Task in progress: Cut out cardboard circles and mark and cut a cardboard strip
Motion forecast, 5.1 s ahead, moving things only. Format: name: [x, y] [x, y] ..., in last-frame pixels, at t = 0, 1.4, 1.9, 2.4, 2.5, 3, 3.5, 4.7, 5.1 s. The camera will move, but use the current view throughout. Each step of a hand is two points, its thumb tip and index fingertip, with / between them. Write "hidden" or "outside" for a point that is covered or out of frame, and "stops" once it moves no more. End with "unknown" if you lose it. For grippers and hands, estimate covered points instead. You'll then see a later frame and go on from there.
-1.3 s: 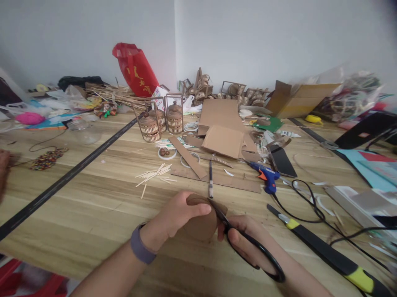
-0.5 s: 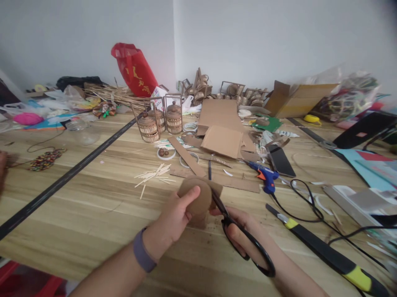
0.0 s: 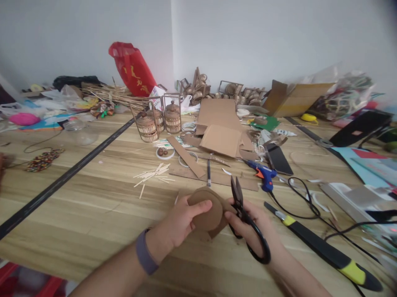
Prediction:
black scissors: [244, 217] [228, 219] stops
left hand: [216, 202]/[214, 202] [211, 198]/[206, 194] [213, 201]/[212, 197] [213, 201]/[214, 197] [214, 201]/[214, 197] [215, 203]/[213, 199] [213, 203]/[211, 198] stops
right hand: [220, 211]/[224, 210] [231, 219]/[224, 231] [231, 224]/[227, 235] [229, 219]/[224, 233] [231, 220]/[225, 233] [229, 220]/[221, 231] [226, 219]/[219, 231] [226, 222]/[224, 237] [226, 224]/[225, 237]

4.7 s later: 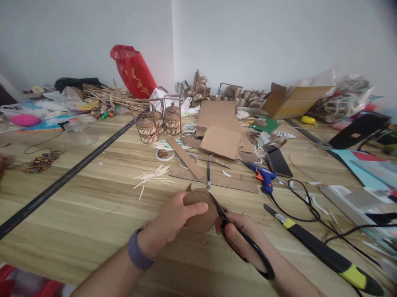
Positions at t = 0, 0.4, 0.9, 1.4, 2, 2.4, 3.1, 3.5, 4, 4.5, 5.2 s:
right hand: [225, 225]/[223, 239] [225, 226]/[224, 239] [229, 227]/[217, 238] [229, 226]/[218, 238] [236, 230]/[216, 238] [235, 228]/[222, 240] [232, 224]/[215, 236] [231, 225]/[216, 238] [227, 226]/[223, 240] stops

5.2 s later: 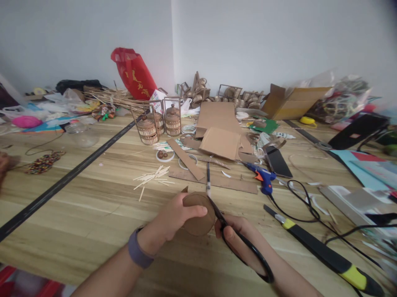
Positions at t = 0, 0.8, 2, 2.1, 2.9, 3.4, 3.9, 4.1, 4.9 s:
left hand: [207, 209]/[202, 200] [210, 200]/[205, 197] stops
right hand: [224, 227]/[223, 241] [224, 230]/[210, 236] [223, 226]/[212, 240] [224, 226]/[213, 240] [221, 225]/[214, 242] [219, 225]/[215, 242] [220, 230]/[214, 240] [221, 230]/[213, 241] [221, 230]/[217, 243]

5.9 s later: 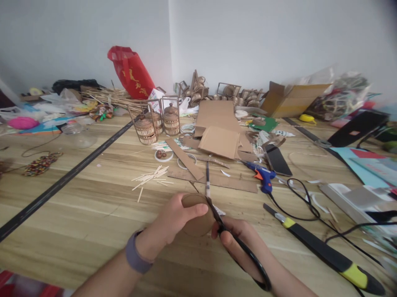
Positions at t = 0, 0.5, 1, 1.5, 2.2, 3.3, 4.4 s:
round brown cardboard piece: [198, 214] [198, 214] [199, 217] [197, 218] [198, 221] stops
left hand: [207, 206]/[203, 198] [209, 202]/[207, 201] [210, 207]/[203, 201] [210, 208]/[207, 202] [213, 215]/[212, 209] [213, 215]/[209, 217] [210, 217]/[207, 216]
right hand: [220, 231]/[216, 244] [219, 234]/[218, 246] [221, 237]/[216, 242] [219, 236]/[219, 245] [231, 244]/[225, 248] [221, 236]/[217, 246] [219, 240]/[218, 249]

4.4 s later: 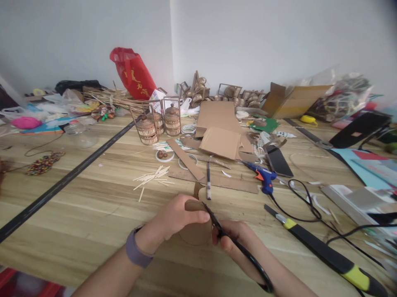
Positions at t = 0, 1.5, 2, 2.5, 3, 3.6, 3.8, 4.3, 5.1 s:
round brown cardboard piece: [197, 223] [198, 213] [197, 213] [197, 213] [197, 215] [197, 215] [197, 215] [197, 218] [198, 220]
left hand: [212, 217]/[208, 217] [211, 203]/[205, 199] [210, 204]/[205, 197] [210, 204]/[205, 198] [211, 208]/[208, 202] [210, 208]/[205, 202] [209, 203]/[204, 199] [211, 209]/[208, 204] [211, 211]/[209, 208]
right hand: [220, 240]/[219, 249] [222, 233]/[217, 242] [220, 233]/[217, 243] [217, 237]/[216, 244] [221, 233]/[214, 241] [217, 234]/[218, 245] stops

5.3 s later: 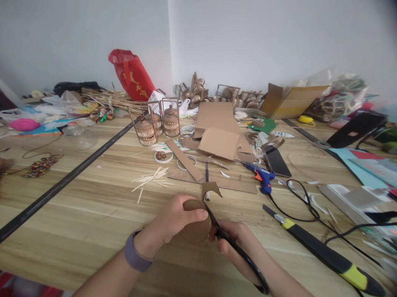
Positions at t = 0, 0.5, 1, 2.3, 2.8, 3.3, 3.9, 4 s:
black scissors: [223, 234] [223, 234] [222, 232] [228, 220] [228, 218] [210, 209] stops
round brown cardboard piece: [196, 221] [195, 222] [195, 220] [205, 208] [206, 209] [189, 198] stops
left hand: [210, 214]/[209, 211] [210, 214]/[208, 208] [209, 210]/[207, 207] [183, 179]/[194, 195] [181, 178]/[192, 196] [189, 179]/[191, 186] [197, 188]/[197, 191] [194, 184]/[196, 189]
right hand: [217, 242]/[213, 246] [214, 243]/[219, 249] [216, 237]/[218, 247] [233, 223]/[215, 235] [233, 217]/[217, 232] [206, 204]/[204, 224] [208, 205]/[200, 222] [208, 204]/[200, 223]

